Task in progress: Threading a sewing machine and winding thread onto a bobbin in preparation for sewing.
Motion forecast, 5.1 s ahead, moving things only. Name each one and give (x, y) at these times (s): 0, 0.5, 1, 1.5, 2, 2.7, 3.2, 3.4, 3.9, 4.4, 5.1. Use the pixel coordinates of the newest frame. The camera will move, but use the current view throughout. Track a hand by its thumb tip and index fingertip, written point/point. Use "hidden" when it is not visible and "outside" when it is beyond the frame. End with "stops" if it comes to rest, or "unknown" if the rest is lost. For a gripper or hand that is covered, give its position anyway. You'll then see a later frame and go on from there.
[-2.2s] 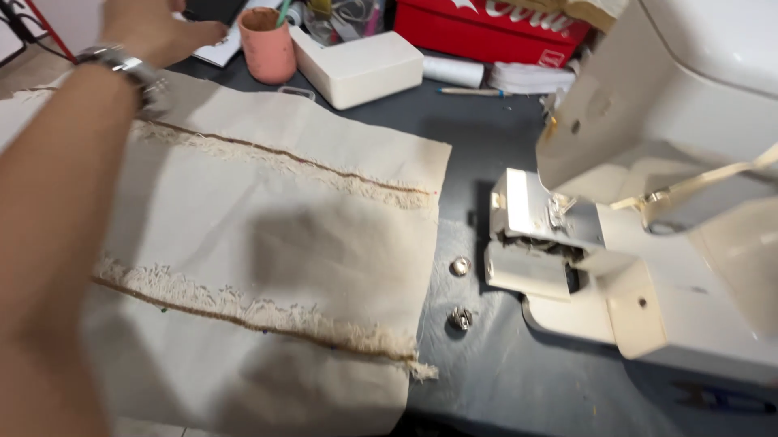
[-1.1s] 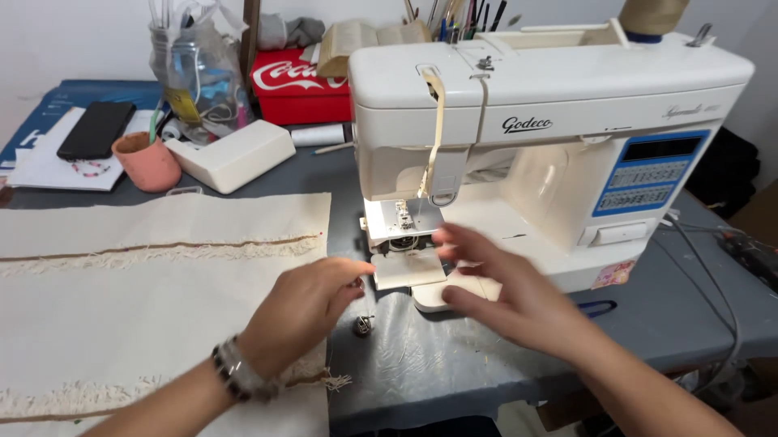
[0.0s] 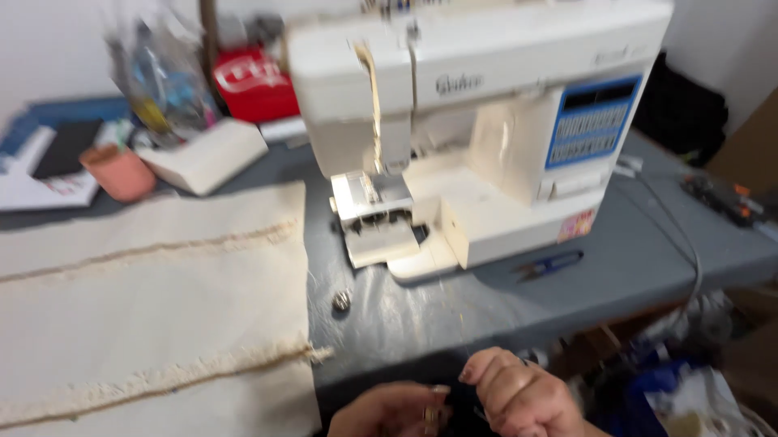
small metal bobbin: hidden outside outside outside outside outside (478, 434) (482, 435) outside (510, 435) (509, 431)
strand of beige thread: hidden (470, 337) (456, 319) (489, 327) (470, 326) (457, 321) (455, 322) (460, 326) (468, 369) stops
left hand: (433, 421)/(441, 394) (471, 431)/(474, 406) (472, 432)/(471, 405) outside/(466, 411) (461, 435)/(461, 411) (460, 434)/(457, 411) (462, 436)/(453, 408) (465, 433)/(452, 412) (486, 431)/(442, 407) outside/(458, 434) outside/(465, 431)
right hand: (520, 424)/(514, 425) outside outside (494, 396)/(497, 397) outside outside/(463, 434) (471, 406)/(473, 401) (469, 426)/(474, 423) (489, 404)/(492, 398) (512, 417)/(517, 413) (537, 412)/(525, 401)

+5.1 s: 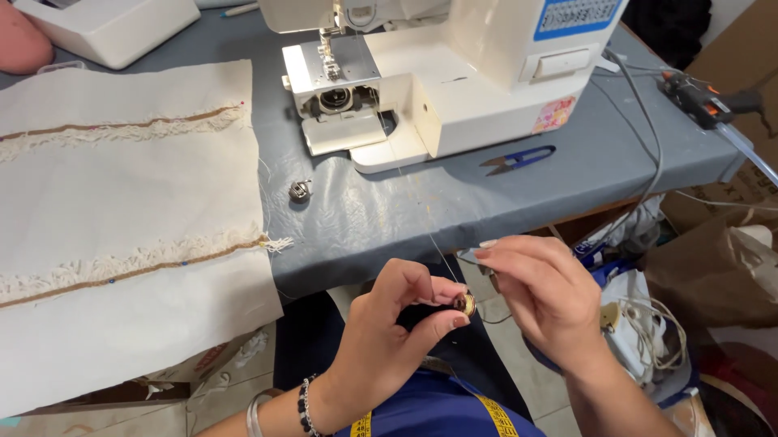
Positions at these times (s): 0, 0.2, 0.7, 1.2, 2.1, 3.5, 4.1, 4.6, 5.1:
small metal bobbin: (464, 303) (509, 296) (679, 269) (681, 75) outside outside stops
strand of beige thread: (432, 237) (430, 250) hidden hidden outside outside outside outside outside
left hand: (461, 316)/(424, 299) (459, 306)/(421, 286) (600, 228)/(595, 154) (674, 300)/(625, 284) outside outside unknown
right hand: (495, 281)/(484, 272) (465, 320)/(464, 289) (672, 276)/(660, 250) outside outside outside outside outside outside

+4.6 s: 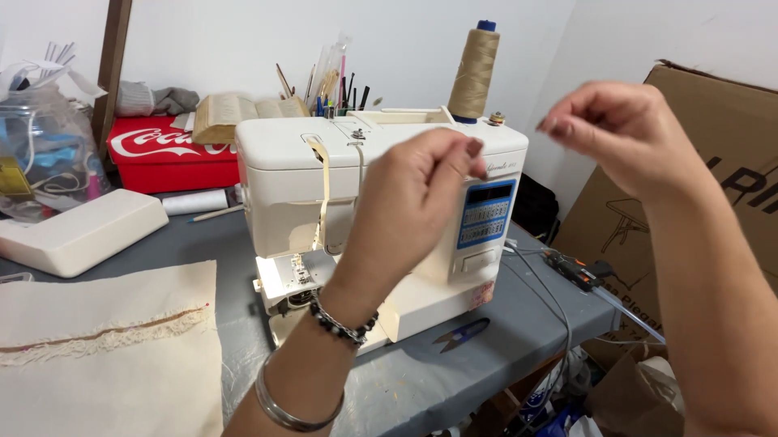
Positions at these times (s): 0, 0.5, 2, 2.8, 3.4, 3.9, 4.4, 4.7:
strand of beige thread: (511, 137) (449, 124) (452, 135) (455, 134) (453, 132) (477, 140) (473, 141) (455, 144)
left hand: (478, 147)/(489, 171) (372, 109)/(365, 133) (411, 151)/(387, 185) (398, 148)/(396, 170) (389, 153)/(391, 174) (428, 169)/(432, 183) (426, 167)/(426, 184) (431, 170)/(441, 182)
right hand: (552, 131)/(542, 131) (538, 108)/(524, 118) (491, 105)/(489, 106) (511, 118)/(505, 116) (489, 102)/(486, 104) (510, 115)/(506, 114) (492, 106)/(492, 106) (500, 103)/(482, 112)

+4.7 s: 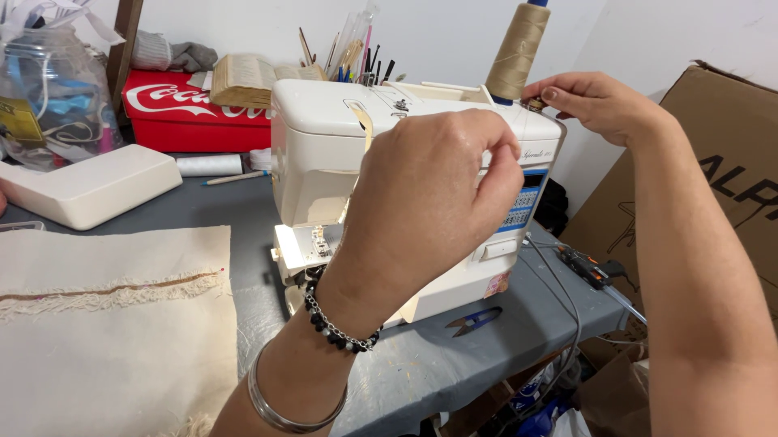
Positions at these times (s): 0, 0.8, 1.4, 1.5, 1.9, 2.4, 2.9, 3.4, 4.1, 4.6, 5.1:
strand of beige thread: (524, 129) (580, 134) (570, 129) (568, 127) (549, 111) (544, 134) (569, 149) (564, 133) (552, 137) (544, 139) (556, 146)
left hand: (494, 154)/(500, 169) (555, 182)/(566, 189) (536, 170)/(545, 175) (535, 155)/(547, 157) (518, 126)/(524, 129) (515, 161)/(510, 173) (553, 198)/(557, 202) (547, 191)/(550, 190) (535, 201)/(538, 182) (530, 207)/(526, 181) (549, 230)/(545, 203)
right hand: (543, 90)/(522, 99) (553, 91)/(546, 102) (579, 80)/(541, 102) (575, 80)/(542, 103) (574, 86)/(539, 106) (572, 88)/(538, 104) (573, 94)/(535, 109) (583, 94)/(537, 105) (577, 96)/(544, 109) stops

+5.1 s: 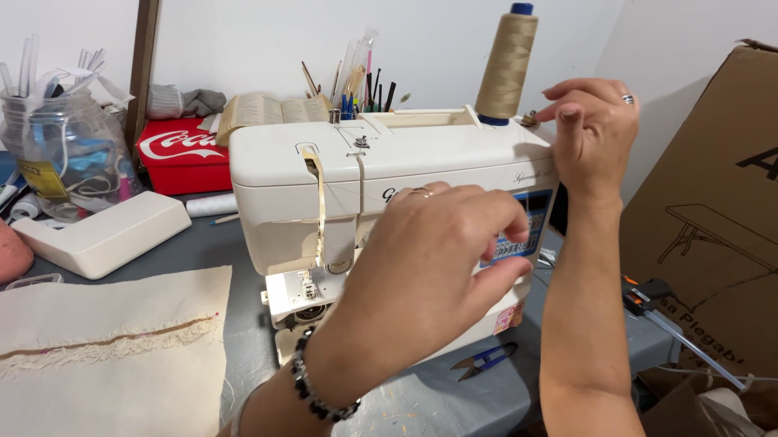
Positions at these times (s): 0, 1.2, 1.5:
left hand: (526, 269)/(519, 237) (524, 269)/(501, 239) (528, 272)/(506, 245)

